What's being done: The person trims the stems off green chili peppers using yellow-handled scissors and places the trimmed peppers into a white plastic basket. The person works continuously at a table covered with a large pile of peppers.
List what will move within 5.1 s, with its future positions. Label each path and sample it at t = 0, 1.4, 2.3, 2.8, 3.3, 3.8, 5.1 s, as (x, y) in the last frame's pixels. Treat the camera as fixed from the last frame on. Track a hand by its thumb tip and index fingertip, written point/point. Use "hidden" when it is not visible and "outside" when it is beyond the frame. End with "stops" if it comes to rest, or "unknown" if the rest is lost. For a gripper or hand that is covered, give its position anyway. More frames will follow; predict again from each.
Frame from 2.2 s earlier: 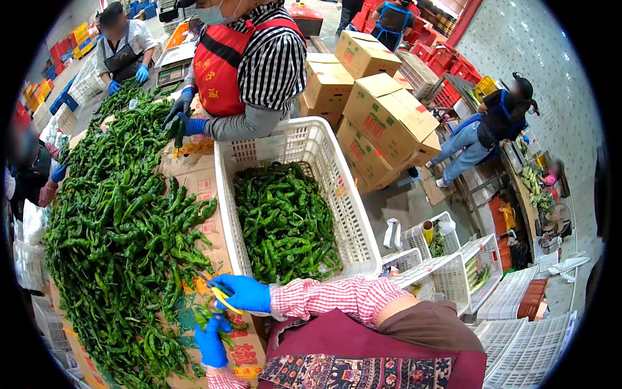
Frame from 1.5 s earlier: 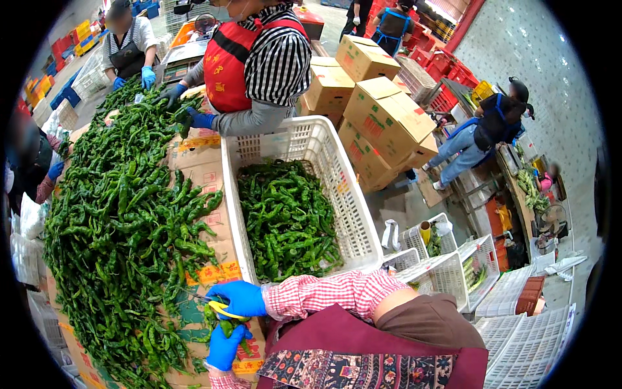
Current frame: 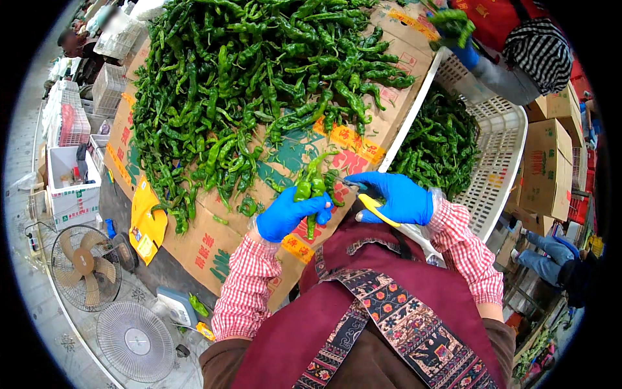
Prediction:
yellow-handled scissors: (367, 201) (358, 152) (420, 125) (409, 152) (368, 163) (360, 161) (314, 169)
bunch of green chili peppers: (312, 191) (245, 115) (413, 181) hidden hidden hidden hidden
bunch of green chili peppers: hidden hidden hidden hidden (302, 120) (284, 51) (278, 157)
left hand: (325, 203)/(327, 205) (264, 119)/(258, 112) (417, 193)/(411, 165) (279, 99)/(286, 86) (297, 133)/(286, 116) (289, 59)/(273, 46) (272, 145)/(276, 136)
right hand: (359, 221)/(352, 179) (347, 161)/(350, 138) (402, 125)/(399, 112) (398, 154)/(394, 147) (358, 170)/(366, 149) (352, 164)/(357, 152) (312, 173)/(311, 140)

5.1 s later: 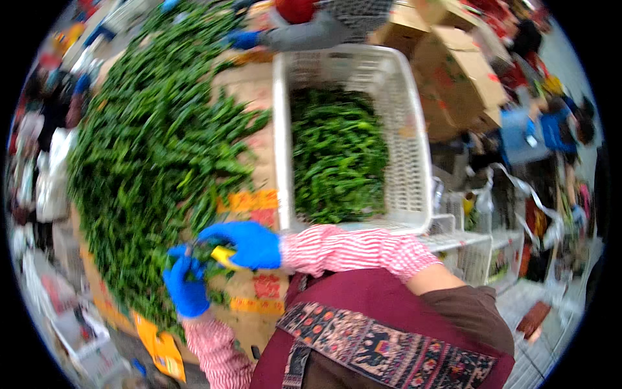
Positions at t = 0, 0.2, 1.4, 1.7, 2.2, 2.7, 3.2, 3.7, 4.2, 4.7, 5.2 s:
yellow-handled scissors: (220, 254) (232, 235) (287, 151) (308, 160) (285, 191) (256, 248) (258, 229) (273, 196) (250, 225) (292, 162) (306, 167)
bunch of green chili peppers: (194, 260) (201, 249) (296, 195) hidden hidden hidden hidden hidden hidden hidden hidden
bunch of curly green chili peppers: hidden hidden hidden hidden (181, 200) (203, 232) (193, 236) (203, 174) (186, 232) (270, 205) hidden
left hand: (184, 254)/(184, 246) (201, 250)/(203, 240) (305, 205)/(297, 190) (225, 165)/(205, 160) (181, 209)/(181, 208) (189, 242)/(194, 233) (196, 242)/(194, 225) (217, 189)/(209, 184) (191, 239)/(190, 233) (280, 215)/(277, 208) (225, 156)/(234, 145)
right hand: (220, 258)/(205, 235) (224, 242)/(221, 222) (274, 163)/(272, 155) (297, 169)/(295, 163) (279, 201)/(276, 194) (252, 263)/(249, 236) (252, 240)/(254, 234) (266, 205)/(266, 204) (243, 241)/(245, 215) (279, 171)/(276, 163) (295, 176)/(293, 168)

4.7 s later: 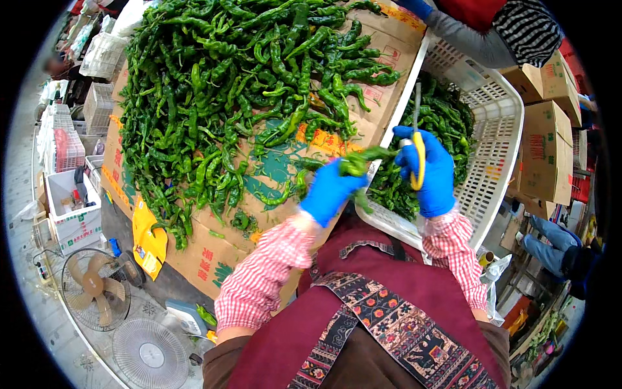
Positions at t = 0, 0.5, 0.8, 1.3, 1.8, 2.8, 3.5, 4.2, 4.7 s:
yellow-handled scissors: (418, 141) (419, 152) (409, 149) (339, 116) (348, 163) (356, 175) (373, 164) (367, 160) (330, 155)
bunch of long green chili peppers: hidden hidden (327, 79) (294, 160) (301, 157) (297, 182) (295, 120) (292, 72) (298, 180)
left hand: (366, 180)/(363, 170) (331, 88)/(345, 84) (330, 84)/(332, 69) (304, 140)/(306, 138) (308, 153)/(314, 144) (303, 194)/(309, 184) (299, 134)/(290, 120) (275, 90)/(292, 82) (306, 180)/(306, 164)
right hand: (403, 143)/(399, 132) (406, 154)/(404, 144) (397, 151)/(398, 141) (340, 125)/(347, 108) (337, 173)/(346, 144) (346, 190)/(347, 169) (362, 171)/(361, 167) (359, 162)/(361, 158) (320, 164)/(330, 138)

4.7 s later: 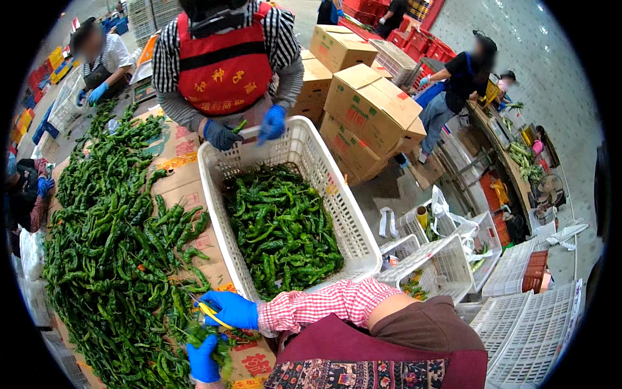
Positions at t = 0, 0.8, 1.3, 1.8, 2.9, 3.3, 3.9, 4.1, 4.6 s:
yellow-handled scissors: (206, 309) (210, 309) (239, 309) (229, 290) (244, 272) (245, 269) (244, 273) (238, 277) (249, 277)
bunch of long green chili peppers: (206, 338) (224, 346) (206, 353) (217, 343) hidden hidden hidden hidden hidden
orange and green chili pepper: (142, 267) (142, 267) (142, 267) (142, 267) (142, 267) (142, 267) (142, 267) (142, 267) (119, 303)
left hand: (208, 335)/(202, 324) (225, 354)/(225, 339) (217, 357)/(212, 340) (235, 343)/(233, 330) (182, 278)/(182, 271) (143, 286)/(139, 281) (140, 280)/(136, 270) (143, 286)/(135, 267) (127, 310)/(117, 305)
right hand: (204, 320)/(198, 299) (210, 321)/(199, 306) (241, 323)/(225, 303) (229, 301)/(222, 292) (240, 283)/(236, 277) (241, 278)/(238, 274) (238, 282)/(236, 278) (235, 288)/(232, 283) (244, 287)/(241, 285)

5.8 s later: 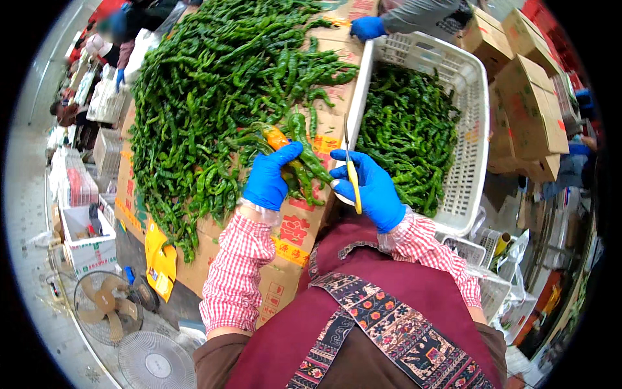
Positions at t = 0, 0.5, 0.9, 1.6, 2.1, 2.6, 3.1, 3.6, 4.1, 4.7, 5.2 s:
yellow-handled scissors: (351, 169) (423, 201) (485, 267) (421, 256) (349, 199) (294, 194) (291, 156) (291, 145) (262, 160) (325, 101) (360, 112)
orange and green chili pepper: (279, 143) (392, 167) hidden hidden hidden hidden hidden hidden hidden hidden hidden
long green chili pepper: (309, 156) (414, 179) (502, 239) (417, 230) (285, 192) (259, 193) (210, 149) (192, 130) (191, 177) (311, 155) hidden
hooked light green chili pepper: hidden hidden hidden hidden hidden hidden hidden (168, 129) (204, 158) (303, 147) hidden
left hand: (294, 148)/(297, 142) (389, 174)/(392, 171) (464, 267)/(462, 268) (422, 207)/(425, 209) (280, 193)/(284, 180) (258, 200)/(262, 186) (216, 152)/(210, 150) (184, 125)/(181, 124) (198, 163)/(196, 155) (318, 153)/(325, 149) (288, 133)/(287, 129)
right hand: (336, 183)/(337, 158) (412, 210)/(419, 188) (481, 265)/(495, 251) (417, 257)/(428, 232) (338, 218)/(341, 174) (286, 209)/(287, 175) (285, 169)/(285, 161) (283, 157)/(283, 151) (251, 169)/(254, 161) (310, 111)/(307, 104) (348, 117)/(343, 112)

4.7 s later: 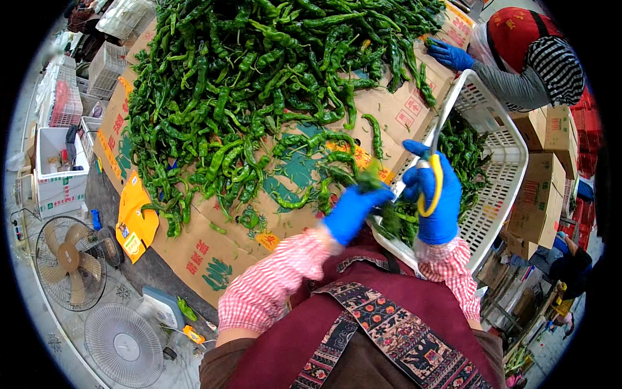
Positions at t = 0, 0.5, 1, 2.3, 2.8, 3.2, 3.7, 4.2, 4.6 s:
yellow-handled scissors: (434, 163) (445, 179) (368, 206) (406, 164) (400, 164) (419, 155) (418, 145) (404, 147) (478, 163)
bunch of green chili peppers: hidden hidden (296, 144) (360, 115) (363, 131) (356, 105) (348, 82) (370, 119) (423, 198)
left hand: (384, 194)/(388, 189) (344, 141)/(345, 136) (301, 137)/(296, 136) (365, 119)/(354, 104) (366, 133)/(359, 117) (345, 71)/(343, 61) (344, 85)/(344, 74) (358, 142)/(368, 128) (425, 207)/(421, 190)
right hand: (417, 165)/(410, 149) (434, 178)/(428, 167) (358, 215)/(363, 193) (396, 168)/(405, 148) (394, 167)/(397, 156) (411, 155)/(408, 149) (410, 148)/(408, 141) (400, 154)/(406, 133) (464, 160)/(464, 149)

